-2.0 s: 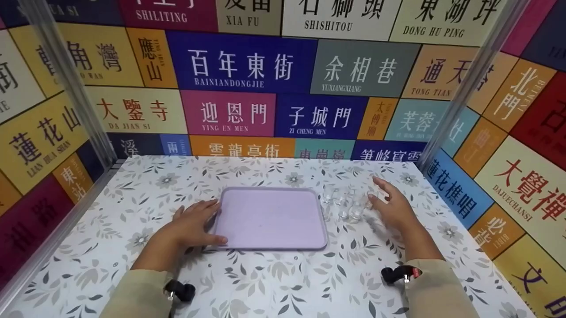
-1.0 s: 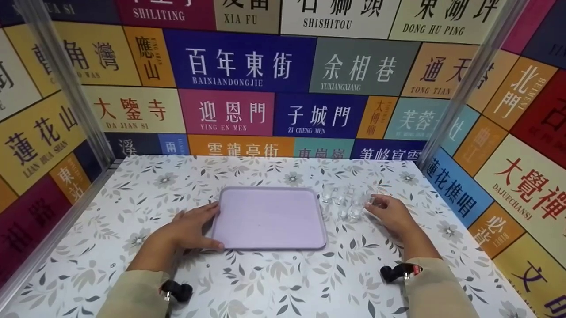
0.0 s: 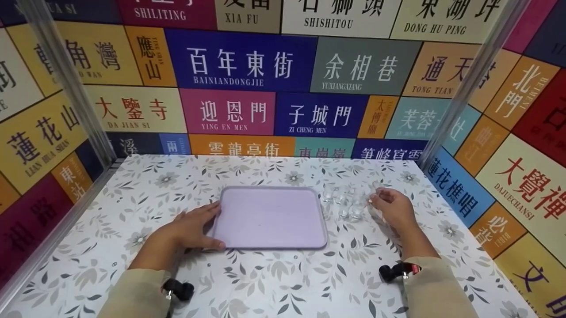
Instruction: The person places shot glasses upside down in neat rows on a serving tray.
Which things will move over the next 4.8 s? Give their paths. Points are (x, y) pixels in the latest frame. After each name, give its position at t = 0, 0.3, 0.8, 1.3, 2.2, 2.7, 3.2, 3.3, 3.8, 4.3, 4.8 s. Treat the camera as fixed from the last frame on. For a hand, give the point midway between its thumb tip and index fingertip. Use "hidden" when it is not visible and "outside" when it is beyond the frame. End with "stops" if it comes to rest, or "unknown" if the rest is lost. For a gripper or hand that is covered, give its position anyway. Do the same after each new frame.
clear shot glass: (371, 196) (368, 186) (351, 172) (316, 171) (266, 182) (243, 195) (233, 216) stops
right hand: (379, 189) (375, 181) (355, 171) (322, 168) (271, 179) (248, 188) (237, 206) (236, 208) (239, 207) (262, 198) (294, 190)

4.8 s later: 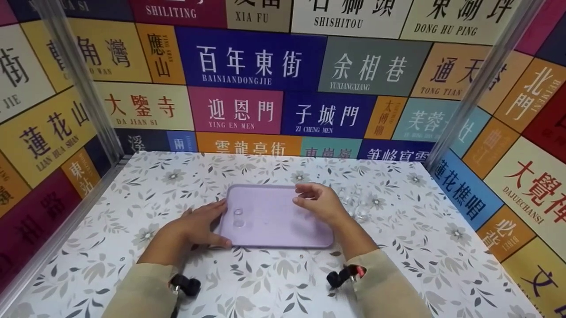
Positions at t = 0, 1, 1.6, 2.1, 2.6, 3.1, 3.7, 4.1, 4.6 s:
clear shot glass: (363, 212) (363, 212) (363, 212) (363, 210) (363, 210) (367, 199) (345, 186) (316, 182) (283, 182)
right hand: (300, 189) (366, 185) (371, 194) (366, 207) (366, 206) (369, 193) (348, 182) (320, 177) (292, 177)

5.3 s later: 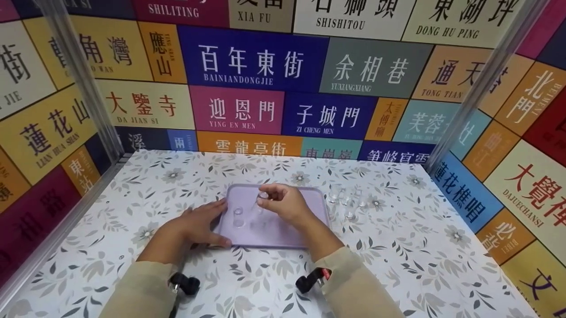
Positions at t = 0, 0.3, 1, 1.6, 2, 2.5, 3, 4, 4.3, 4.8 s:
clear shot glass: (261, 200) (254, 211) (255, 215) stops
right hand: (264, 191) (258, 203) (261, 203) (285, 193) (309, 185) (339, 180) (362, 176) (368, 188) (366, 196) (367, 197)

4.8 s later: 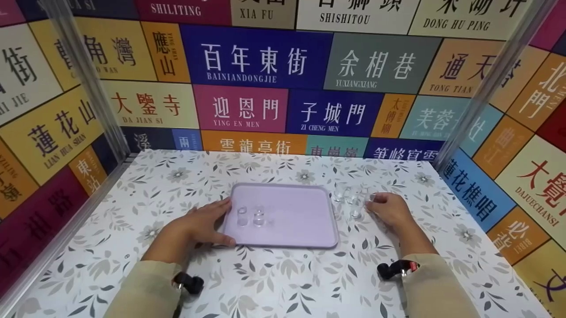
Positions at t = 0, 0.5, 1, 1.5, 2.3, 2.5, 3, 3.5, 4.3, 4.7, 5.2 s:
clear shot glass: (365, 196) (372, 185) (358, 175) (331, 178) (290, 184) (288, 185) (277, 192) (277, 208) (274, 215) stops
right hand: (373, 196) (374, 184) (359, 175) (336, 178) (301, 176) (295, 177) (283, 184) (282, 199) (280, 203) (293, 190) (318, 187)

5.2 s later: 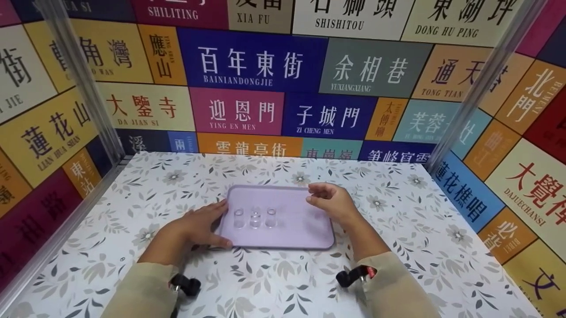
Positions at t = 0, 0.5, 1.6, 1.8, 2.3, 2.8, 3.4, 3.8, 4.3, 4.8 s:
clear shot glass: (351, 213) (351, 213) (351, 213) (351, 212) (352, 211) (351, 208) (344, 198) (333, 194) (308, 190) (298, 194)
right hand: (314, 188) (337, 188) (356, 197) (355, 200) (354, 210) (353, 205) (349, 189) (339, 187) (317, 184) (302, 186)

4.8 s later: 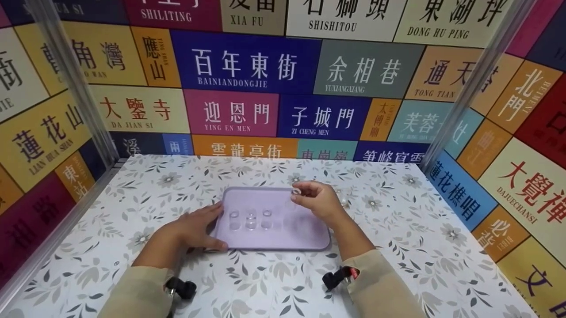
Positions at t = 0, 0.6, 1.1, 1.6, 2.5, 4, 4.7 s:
clear shot glass: (294, 195) (286, 209) (282, 217) stops
right hand: (297, 187) (290, 200) (286, 209) (289, 202) (317, 180) (346, 189) (345, 195)

